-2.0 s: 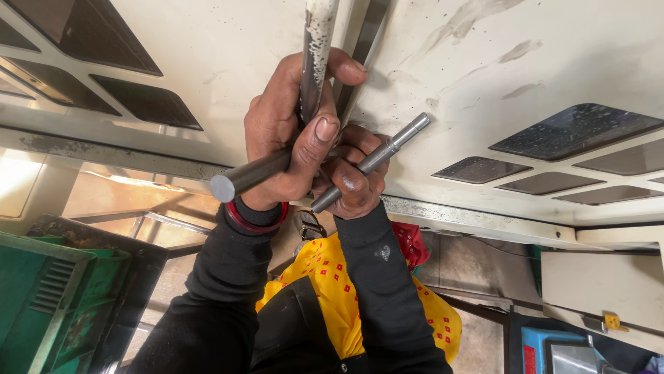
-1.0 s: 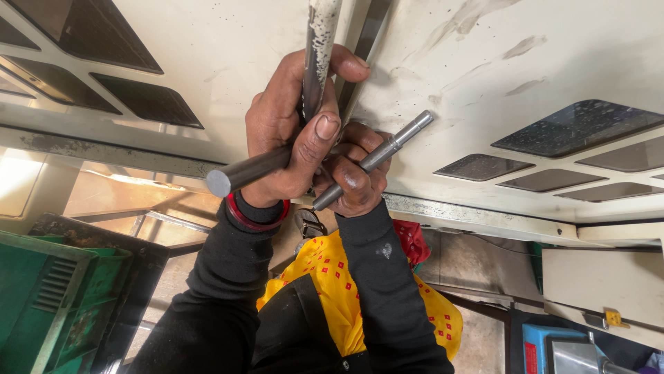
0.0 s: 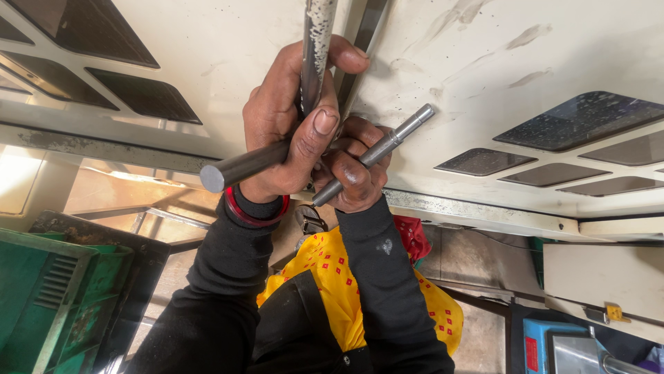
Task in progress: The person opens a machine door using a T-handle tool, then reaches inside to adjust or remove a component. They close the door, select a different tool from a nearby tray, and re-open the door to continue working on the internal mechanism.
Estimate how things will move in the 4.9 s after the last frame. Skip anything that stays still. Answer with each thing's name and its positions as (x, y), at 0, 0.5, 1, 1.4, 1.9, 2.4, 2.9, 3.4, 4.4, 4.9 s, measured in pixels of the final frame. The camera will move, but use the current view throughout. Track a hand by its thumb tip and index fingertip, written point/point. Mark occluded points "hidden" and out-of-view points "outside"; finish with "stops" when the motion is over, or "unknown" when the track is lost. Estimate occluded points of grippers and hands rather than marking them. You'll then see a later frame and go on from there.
dark steel rod with machined tip: (252, 162) (250, 163) (252, 163) (259, 145) (286, 136) (275, 133) (291, 155) (296, 154) (287, 181) (293, 172)
shiny stepped steel shaft: (373, 155) (373, 155) (373, 156) (376, 154) (384, 163) (383, 166) (385, 169) (377, 160) (385, 170) (380, 166)
left hand: (329, 113)/(339, 62) (327, 112)/(337, 62) (328, 114)/(339, 64) (333, 111)/(347, 50) (349, 126)/(375, 79) (344, 130)/(370, 68) (353, 122)/(381, 83) (358, 119)/(369, 73) (357, 128)/(366, 73) (352, 118)/(364, 67)
right hand: (305, 145)/(323, 157) (302, 148)/(324, 158) (306, 147)/(327, 156) (311, 156)/(336, 160) (322, 176)/(344, 165) (323, 185)/(342, 171) (313, 165)/(335, 161) (317, 158)/(332, 155) (327, 163)/(348, 166) (320, 159)/(343, 160)

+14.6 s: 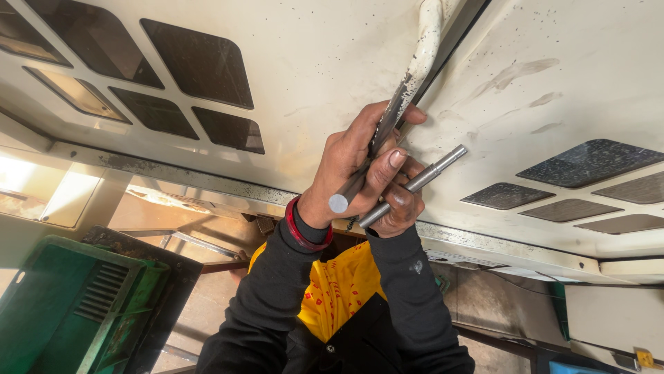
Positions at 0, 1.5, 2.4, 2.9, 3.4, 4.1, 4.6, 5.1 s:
dark steel rod with machined tip: (353, 187) (369, 193) (342, 192) (344, 203) (348, 203) (335, 191) (340, 179) (324, 182)
shiny stepped steel shaft: (413, 187) (412, 183) (389, 189) (399, 195) (418, 188) (413, 194) stops
left hand: (402, 150)/(410, 105) (405, 143)/(405, 137) (384, 145)/(382, 134) (395, 152)/(398, 124) (411, 160)/(416, 117) (392, 160)/(408, 125) (327, 172)/(418, 117) (292, 183)/(412, 117)
right hand: (359, 178)/(373, 173) (364, 185)/(366, 167) (361, 197)/(367, 194) (372, 196)/(364, 177) (371, 180)/(376, 182) (364, 188)/(376, 193) (370, 190)/(380, 188) (368, 203)/(380, 197)

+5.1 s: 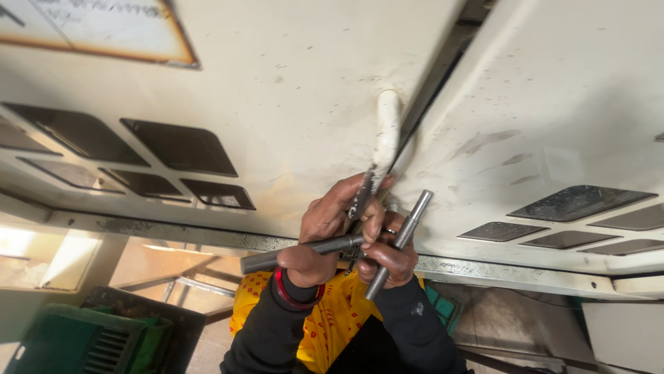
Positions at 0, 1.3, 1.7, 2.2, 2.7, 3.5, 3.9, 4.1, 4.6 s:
cream sliding door with long handle: (197, 114) (197, 114) (190, 116) (154, 113) (128, 114) (115, 116) (115, 118) stops
dark steel rod with machined tip: (303, 252) (304, 250) (301, 245) (291, 250) (272, 251) (260, 248) stops
left hand: (271, 260)/(382, 180) (290, 250)/(390, 190) (288, 245)/(381, 190) (279, 249)/(332, 164) (253, 249)/(306, 164) (241, 247)/(293, 162) (243, 244)/(296, 160) (244, 244)/(293, 162) (249, 242)/(297, 160)
right hand: (355, 254)/(365, 248) (358, 250)/(368, 245) (355, 243)/(367, 243) (367, 240)/(375, 238) stops

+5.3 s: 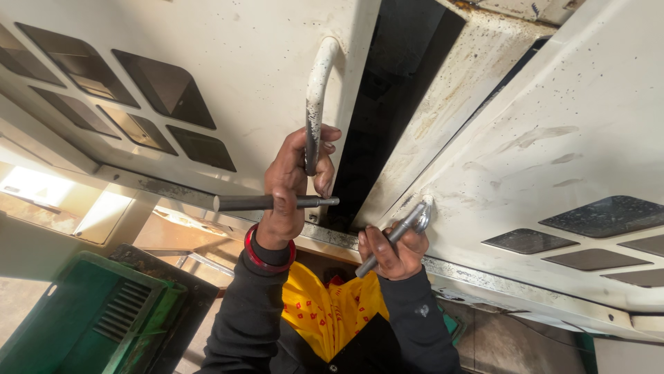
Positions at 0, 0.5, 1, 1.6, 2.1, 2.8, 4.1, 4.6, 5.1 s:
cream sliding door with long handle: (164, 68) (133, 72) (137, 124) (106, 132) (19, 118) stops
cream sliding door with smudges: (594, 158) (608, 187) outside outside hidden hidden hidden hidden hidden
dark steel rod with machined tip: (276, 203) (239, 193) (132, 161) (84, 134) (177, 154) (247, 61) (241, 169) (237, 164) (239, 164)
shiny stepped steel shaft: (392, 239) (422, 252) (596, 300) outside (309, 229) (336, 232) (241, 1) hidden hidden
finished shiny steel shaft: hidden hidden hidden (212, 29) (212, 29) (212, 29) (213, 183) (206, 177) (209, 175)
left hand: (272, 190)/(331, 132) (245, 176)/(296, 131) (140, 116)/(157, 100) (66, 108)/(83, 110) (191, 142)/(193, 137) (261, 56)/(261, 61) (246, 190)/(235, 163) stops
right hand: (369, 230)/(371, 232) (404, 240)/(406, 242) (612, 326)/(588, 308) outside (301, 227)/(297, 213) (328, 228)/(327, 216) outside unknown

